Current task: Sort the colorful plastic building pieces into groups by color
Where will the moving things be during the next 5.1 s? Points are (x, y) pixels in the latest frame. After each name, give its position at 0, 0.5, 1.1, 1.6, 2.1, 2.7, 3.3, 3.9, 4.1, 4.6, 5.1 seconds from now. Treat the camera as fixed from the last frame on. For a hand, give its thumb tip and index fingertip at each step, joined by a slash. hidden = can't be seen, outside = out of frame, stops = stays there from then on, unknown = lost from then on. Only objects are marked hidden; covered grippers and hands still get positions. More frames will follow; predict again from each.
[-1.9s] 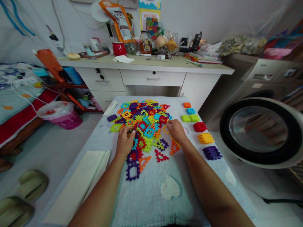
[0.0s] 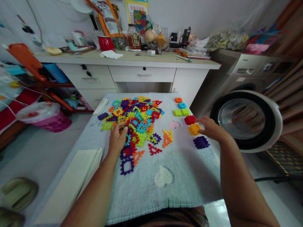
orange triangle piece: (167, 140) (167, 140) (167, 140) (167, 140) (160, 134) (152, 139) (155, 137) stops
light blue square frame piece: hidden hidden hidden hidden hidden hidden (144, 129) (146, 131) (149, 127) (151, 123) (159, 121)
right hand: (200, 131)/(194, 123) (192, 133)/(191, 124) (195, 133)/(192, 124) (170, 145)/(167, 131) (162, 137)/(162, 132) (157, 142)/(152, 135) (160, 138)/(155, 134) (151, 134)/(145, 126) (154, 130)/(148, 125) (154, 123)/(154, 128) (159, 123)/(159, 119)

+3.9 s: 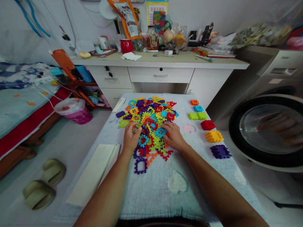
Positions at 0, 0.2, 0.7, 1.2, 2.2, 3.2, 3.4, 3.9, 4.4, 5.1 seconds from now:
light blue square frame piece: (160, 132) (164, 129) (167, 125) (174, 123) (201, 104) (198, 107) stops
red square piece: (171, 117) (171, 117) (171, 117) (171, 117) (171, 117) (171, 117) (171, 117) (170, 116) (179, 122) (196, 118)
right hand: (166, 136)/(160, 128) (168, 132)/(163, 127) (170, 125)/(169, 130) (173, 125)/(173, 121) (202, 109)/(200, 102) (200, 110)/(198, 104) (197, 106)/(195, 99) (169, 121)/(168, 114) (181, 119)/(177, 119) (196, 124)/(193, 116)

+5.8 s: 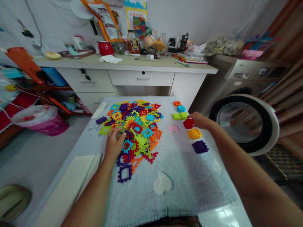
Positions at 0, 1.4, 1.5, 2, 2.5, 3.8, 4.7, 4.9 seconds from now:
light blue solid square piece: (150, 117) (154, 117) (158, 117) (165, 127) (166, 129) (180, 108) stops
right hand: (193, 125)/(187, 119) (159, 118)/(155, 117) (164, 116)/(160, 116) (168, 127)/(166, 121) (168, 132)/(166, 127) (180, 110)/(179, 107) (161, 121)/(159, 113) (161, 122)/(159, 115)

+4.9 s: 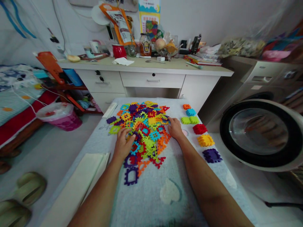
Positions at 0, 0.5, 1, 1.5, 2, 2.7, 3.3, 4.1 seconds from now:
left hand: (134, 135)/(131, 131) (133, 136)/(130, 131) (134, 188)/(137, 149) (141, 176)/(137, 140) (138, 151)/(137, 140) (140, 155)/(136, 131) (144, 156)/(143, 143) (147, 128)/(139, 120)
right hand: (169, 126)/(168, 118) (168, 126)/(168, 120) (152, 173)/(151, 141) (151, 162)/(152, 139) (155, 144)/(152, 135) (156, 131)/(159, 120) (153, 150)/(158, 130) (158, 142)/(158, 131)

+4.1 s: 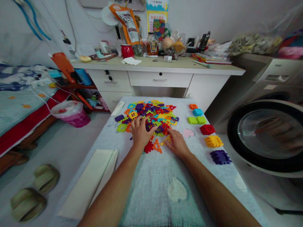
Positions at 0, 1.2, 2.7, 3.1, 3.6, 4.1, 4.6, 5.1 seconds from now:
purple lattice square piece: hidden hidden (172, 136) (213, 142) (223, 155) (222, 157) (225, 157) (225, 157)
left hand: (155, 126)/(147, 118) (142, 127)/(138, 123) (140, 127)/(134, 123) stops
right hand: (165, 141)/(165, 130) (159, 142)/(157, 139) (170, 140)/(170, 132) (213, 147)/(207, 136) (228, 163)/(219, 150) (217, 152)/(212, 140) (178, 122)/(176, 119) (182, 126)/(180, 124)

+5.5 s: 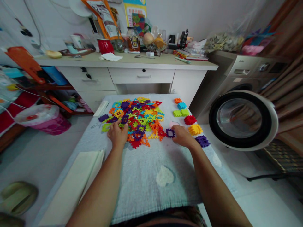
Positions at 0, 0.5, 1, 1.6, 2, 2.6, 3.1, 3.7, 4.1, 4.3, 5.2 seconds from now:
purple square frame piece: (170, 133) (179, 138) (187, 146) stops
purple square frame piece: (137, 135) (137, 135) (137, 135) (137, 135) (137, 135) (137, 135) (137, 135) (143, 137) (148, 138) (149, 140) (187, 144)
right hand: (175, 137)/(171, 131) (180, 143)/(174, 133) (191, 150)/(183, 138) (191, 148)/(186, 143) (193, 148)/(187, 141) (186, 149)/(181, 139) (157, 140)/(157, 128) (138, 136)/(134, 131) (148, 141)/(148, 138) (148, 149)/(147, 139) (188, 149)/(182, 141)

